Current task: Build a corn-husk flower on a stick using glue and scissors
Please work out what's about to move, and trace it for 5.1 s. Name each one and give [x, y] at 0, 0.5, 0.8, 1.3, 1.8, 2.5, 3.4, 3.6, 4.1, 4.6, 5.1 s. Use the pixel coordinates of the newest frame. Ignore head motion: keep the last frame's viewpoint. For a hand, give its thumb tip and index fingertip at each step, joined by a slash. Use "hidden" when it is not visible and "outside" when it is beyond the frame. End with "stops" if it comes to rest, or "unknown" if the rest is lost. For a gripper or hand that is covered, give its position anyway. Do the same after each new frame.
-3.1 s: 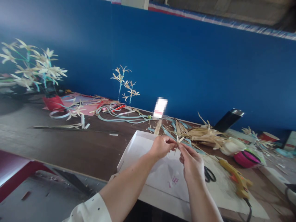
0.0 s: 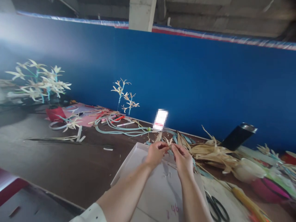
left hand: [170, 148]/[169, 148] [168, 149]/[169, 149] [168, 150]/[169, 150] [167, 149]/[170, 150] [168, 149]/[170, 149] [167, 149]/[168, 149] [169, 146]/[168, 146] [169, 147]/[167, 146] [169, 147]/[167, 145] [169, 144]/[168, 142] [169, 144]/[167, 145]
right hand: [173, 145]/[172, 144] [173, 146]/[171, 147] [173, 147]/[171, 148] [173, 148]/[171, 148] [173, 147]/[171, 149] [173, 146]/[172, 148] [168, 150]/[166, 149] [167, 149]/[166, 150] [167, 149]/[167, 150] stops

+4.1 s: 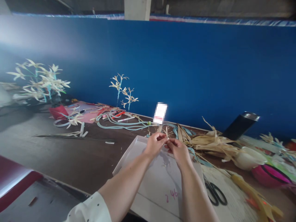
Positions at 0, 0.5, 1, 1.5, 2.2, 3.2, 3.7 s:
right hand: [166, 140]/[166, 141] [166, 138]/[165, 139] [164, 139]/[164, 140] [164, 139]/[164, 139] [165, 139]/[164, 139] [170, 140]/[171, 134] [174, 136]/[175, 133]

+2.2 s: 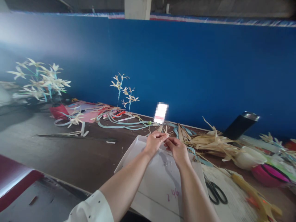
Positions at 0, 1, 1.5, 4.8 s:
yellow hot glue gun: [255, 196] [255, 196] [255, 196] [257, 202]
small corn-husk flower on a stick: [167, 133] [166, 133] [167, 133] [171, 141]
left hand: [168, 135]/[168, 136] [165, 134]/[166, 134] [165, 135]/[167, 134] [170, 141]/[173, 141]
right hand: [166, 138]/[165, 139] [171, 140]/[172, 134] [175, 135]/[176, 133] [253, 205]/[269, 221]

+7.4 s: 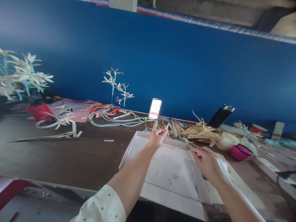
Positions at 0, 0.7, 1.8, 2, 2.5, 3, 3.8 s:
small corn-husk flower on a stick: [167, 128] [167, 129] [170, 131] [171, 132] [172, 132] stops
left hand: [168, 131]/[169, 132] [168, 131]/[169, 133] [171, 132]/[172, 135] [171, 134]/[173, 135] [172, 135]/[174, 137] stops
right hand: [195, 152]/[192, 151] [182, 145]/[182, 148] [175, 134]/[175, 136] stops

